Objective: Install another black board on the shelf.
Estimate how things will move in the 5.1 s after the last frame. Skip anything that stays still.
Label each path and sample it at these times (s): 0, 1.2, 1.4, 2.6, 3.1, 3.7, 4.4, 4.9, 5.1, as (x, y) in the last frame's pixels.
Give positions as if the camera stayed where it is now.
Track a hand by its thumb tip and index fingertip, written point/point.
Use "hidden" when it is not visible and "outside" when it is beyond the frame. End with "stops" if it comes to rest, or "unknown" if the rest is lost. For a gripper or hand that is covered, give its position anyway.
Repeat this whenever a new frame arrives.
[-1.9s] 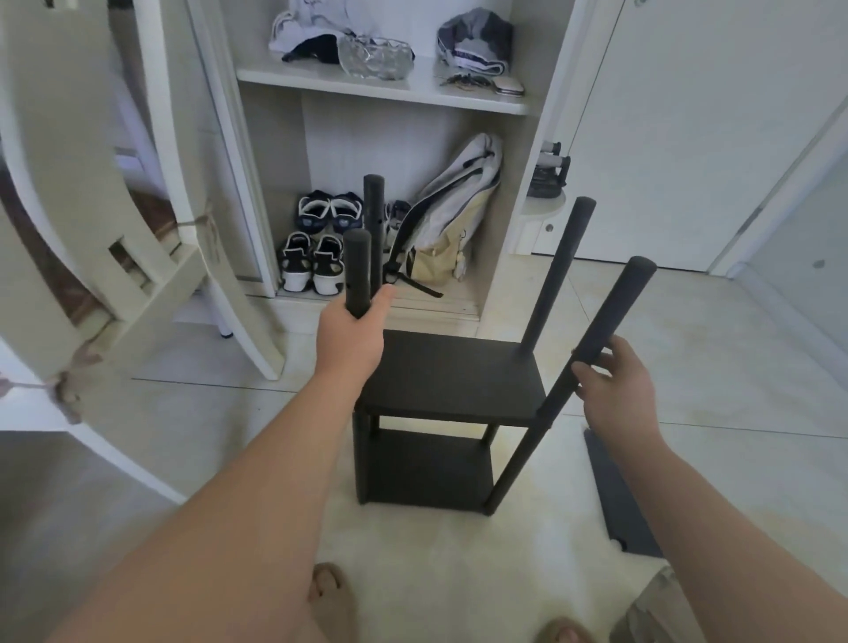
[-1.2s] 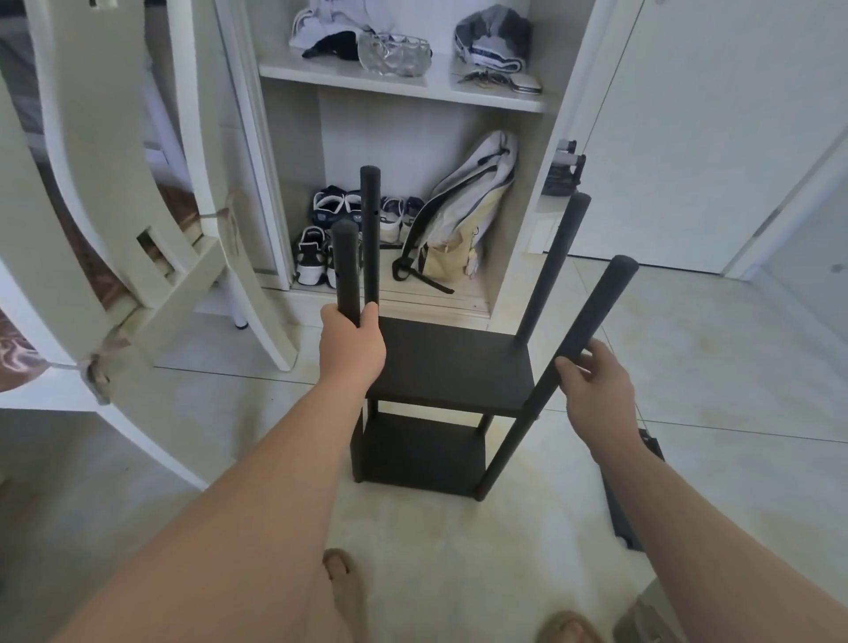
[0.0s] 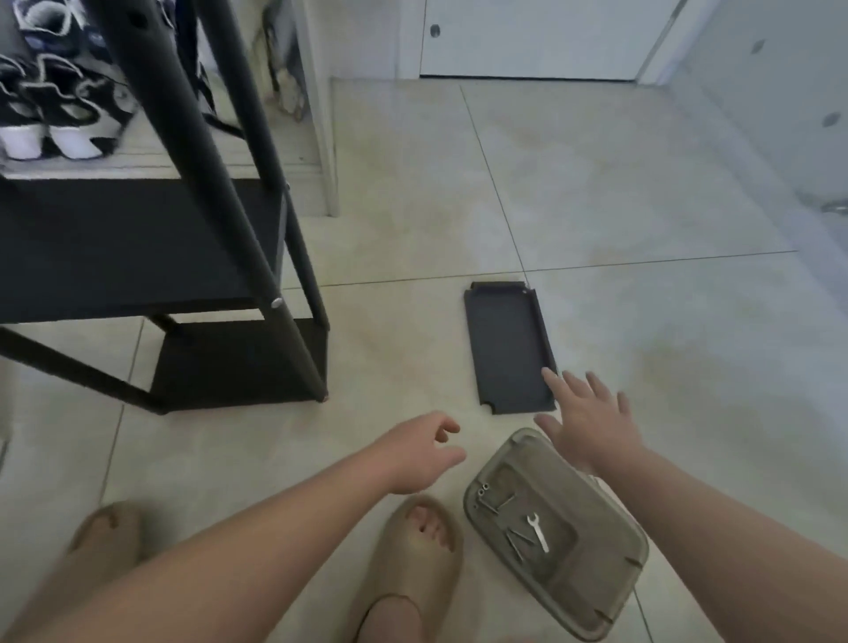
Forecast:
black board with notched corners: (510, 347) (492, 357) (498, 362) hidden hidden outside outside outside outside
left hand: (465, 448)/(457, 427) (447, 376)/(444, 380) (440, 377)/(434, 386) unknown
right hand: (539, 408)/(547, 363) (528, 374)/(528, 381) (546, 374)/(547, 379) unknown

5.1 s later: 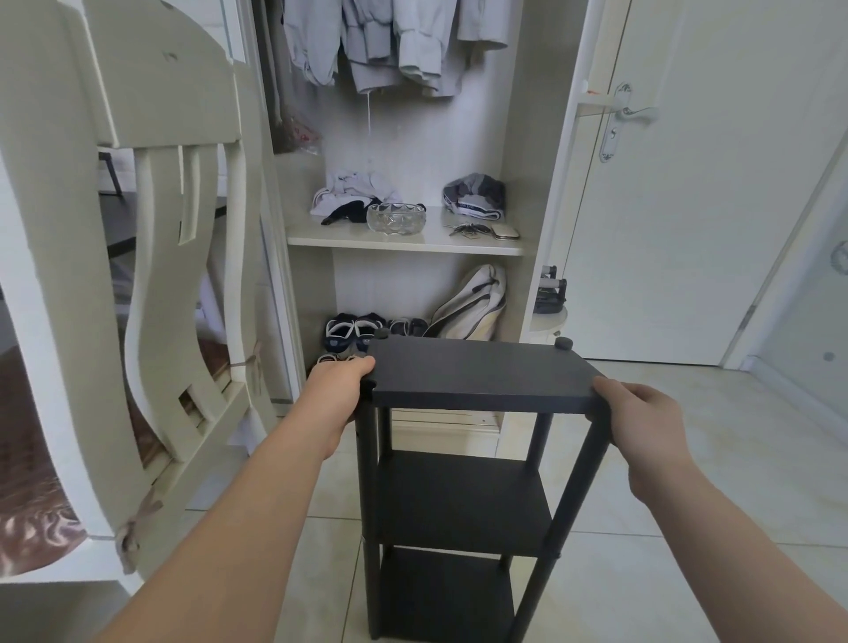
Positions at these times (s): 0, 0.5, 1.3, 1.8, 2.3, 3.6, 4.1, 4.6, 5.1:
left hand: (369, 364)/(373, 367) (369, 363)/(373, 367) (372, 363)/(378, 369) (372, 360)/(377, 367) (375, 349)/(377, 358) (383, 364)/(381, 373) (381, 379)/(364, 391) (435, 386)/(403, 380) (422, 381)/(417, 372)
right hand: (598, 378)/(592, 389) (600, 388)/(606, 397) (609, 395)/(626, 407) (608, 393)/(618, 412) (613, 380)/(604, 387) (588, 391)/(591, 406) (594, 396)/(593, 413) (589, 405)/(581, 418) (562, 412)/(552, 465)

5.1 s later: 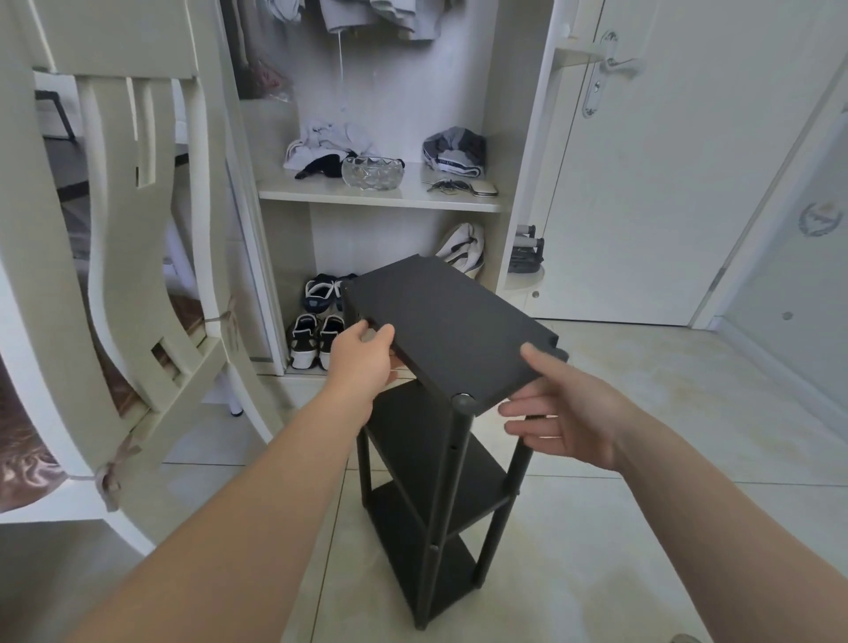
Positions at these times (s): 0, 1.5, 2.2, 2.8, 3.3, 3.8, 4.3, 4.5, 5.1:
black board with notched corners: (448, 327) (445, 319) (447, 322) (462, 326) (473, 332) (471, 332) (470, 328) (468, 328) (462, 326)
left hand: (390, 326)/(386, 320) (417, 350)/(411, 353) (424, 352)/(399, 333) (413, 344)/(352, 338) (430, 349)/(380, 365) (406, 354)/(392, 343) (384, 340)/(371, 323) (382, 339)/(365, 322) (380, 330)/(323, 337)
right hand: (519, 352)/(510, 401) (507, 349)/(498, 356) (518, 355)/(513, 361) (501, 348)/(495, 355) (513, 337)/(508, 348) (599, 314)/(611, 352) (567, 335)/(564, 341) (567, 337)/(564, 341) (557, 344)/(550, 346)

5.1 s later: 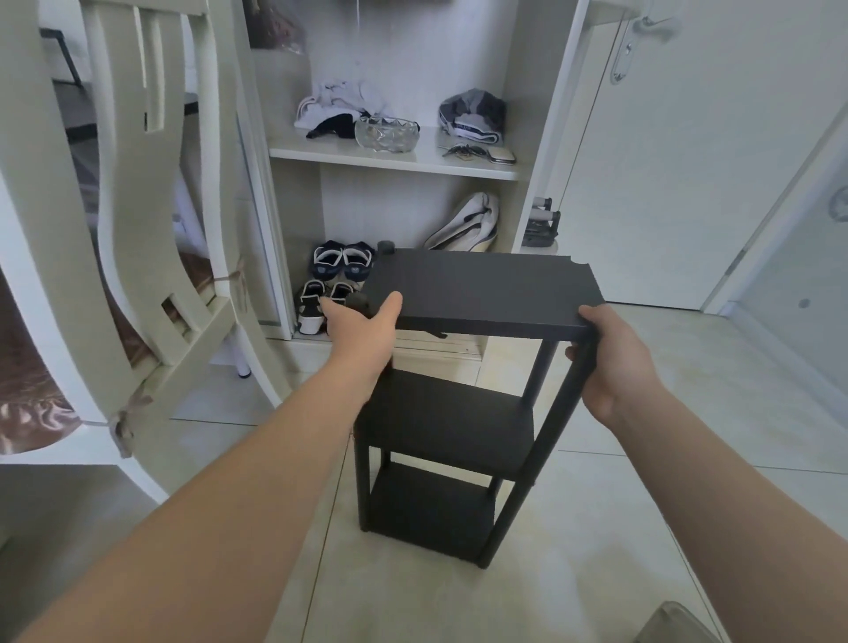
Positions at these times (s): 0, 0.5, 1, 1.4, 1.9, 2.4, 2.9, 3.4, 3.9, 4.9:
black shelf rack with four posts: (447, 422) (444, 428) (448, 451) (443, 427) (439, 427) (441, 427) (441, 429) (443, 430) (443, 435) (446, 439)
black board with notched corners: (477, 290) (470, 297) (466, 292) (461, 286) (459, 287) (459, 287) (458, 287) (457, 295) (456, 303) (452, 309)
left hand: (393, 292)/(334, 298) (450, 293)/(408, 311) (496, 319)/(494, 349) (446, 303)/(447, 325) (435, 303)/(436, 319) (437, 304)/(437, 316) (441, 309)/(442, 319) (441, 326)/(441, 327) (424, 314)/(433, 327) (424, 321)/(427, 336)
right hand: (573, 313)/(567, 315) (565, 312)/(558, 319) (570, 289)/(578, 305) (530, 305)/(521, 332) (525, 311)/(516, 333) (525, 312)/(518, 335) (526, 314)/(517, 335) (520, 327)/(512, 334) (529, 322)/(512, 332) (521, 342)/(520, 349)

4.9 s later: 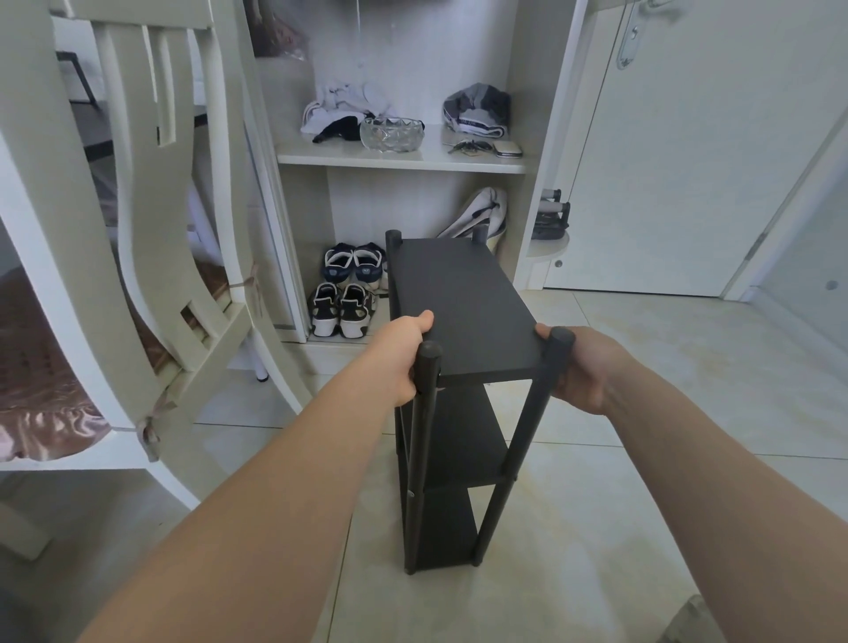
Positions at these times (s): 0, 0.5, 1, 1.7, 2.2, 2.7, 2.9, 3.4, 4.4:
black shelf rack with four posts: (461, 435) (460, 432) (454, 413) (458, 412) (473, 421) (474, 422) stops
black board with notched corners: (462, 305) (461, 304) (477, 307) (477, 303) (491, 312) stops
left hand: (435, 318)/(439, 333) (431, 320)/(433, 329) (384, 280)/(363, 297) (364, 265)/(376, 290) (417, 309)/(421, 327) (412, 312)/(418, 327) (409, 313)/(412, 327) (411, 317)/(415, 330) (433, 420)/(425, 437)
right hand: (533, 336)/(532, 343) (536, 334)/(545, 349) (558, 331)/(570, 352) (580, 341)/(573, 348) (598, 319)/(604, 323) (600, 321)/(598, 329) (601, 322)/(597, 336) (598, 325)/(599, 335) (615, 329)/(609, 294)

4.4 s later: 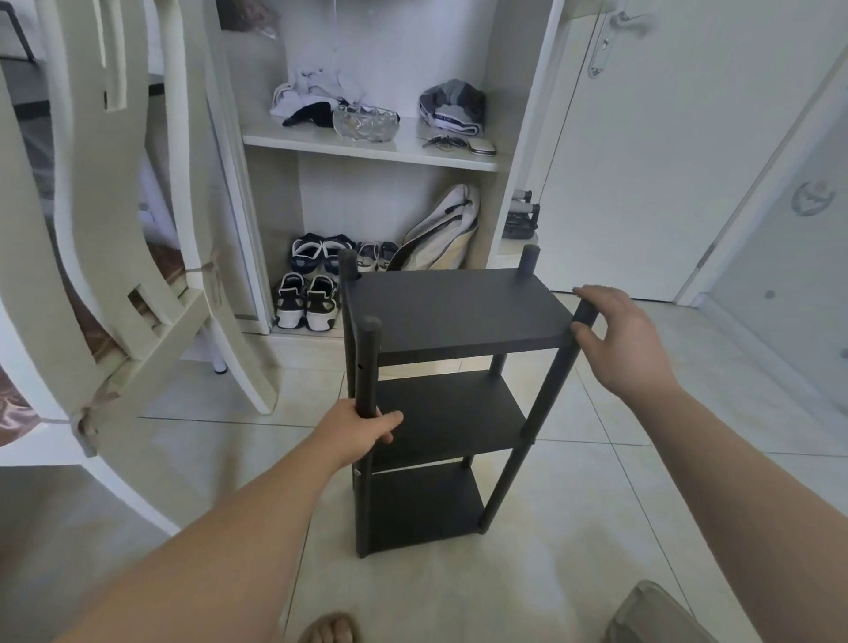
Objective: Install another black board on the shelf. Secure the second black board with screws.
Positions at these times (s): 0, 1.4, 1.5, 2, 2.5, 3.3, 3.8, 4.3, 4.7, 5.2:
black shelf rack with four posts: (448, 416) (434, 429) (432, 427) (391, 430) (388, 433) (426, 468) (426, 468) (426, 468) (426, 468) (390, 408)
black board with notched corners: (458, 313) (555, 449) (550, 450) (504, 438) (506, 427) (507, 442) (507, 442) (507, 442) (509, 442) (509, 435)
silver screw: hidden hidden hidden hidden hidden hidden hidden (625, 562) (543, 461) (527, 461)
left hand: (399, 413)/(391, 431) (524, 454)/(514, 448) (519, 450)/(510, 443) (472, 456)/(460, 453) (514, 455)/(512, 444) (622, 629)/(605, 624) (623, 638)/(615, 626) (577, 529)/(571, 532) (510, 421)/(501, 427) (529, 438)/(511, 452)
right hand: (579, 326)/(575, 292) (563, 448)/(552, 436) (559, 449)/(549, 436) (509, 454)/(503, 443) (579, 524)/(566, 492) outside outside (638, 574)/(635, 568) (552, 474)/(548, 470) (535, 475)/(532, 464)

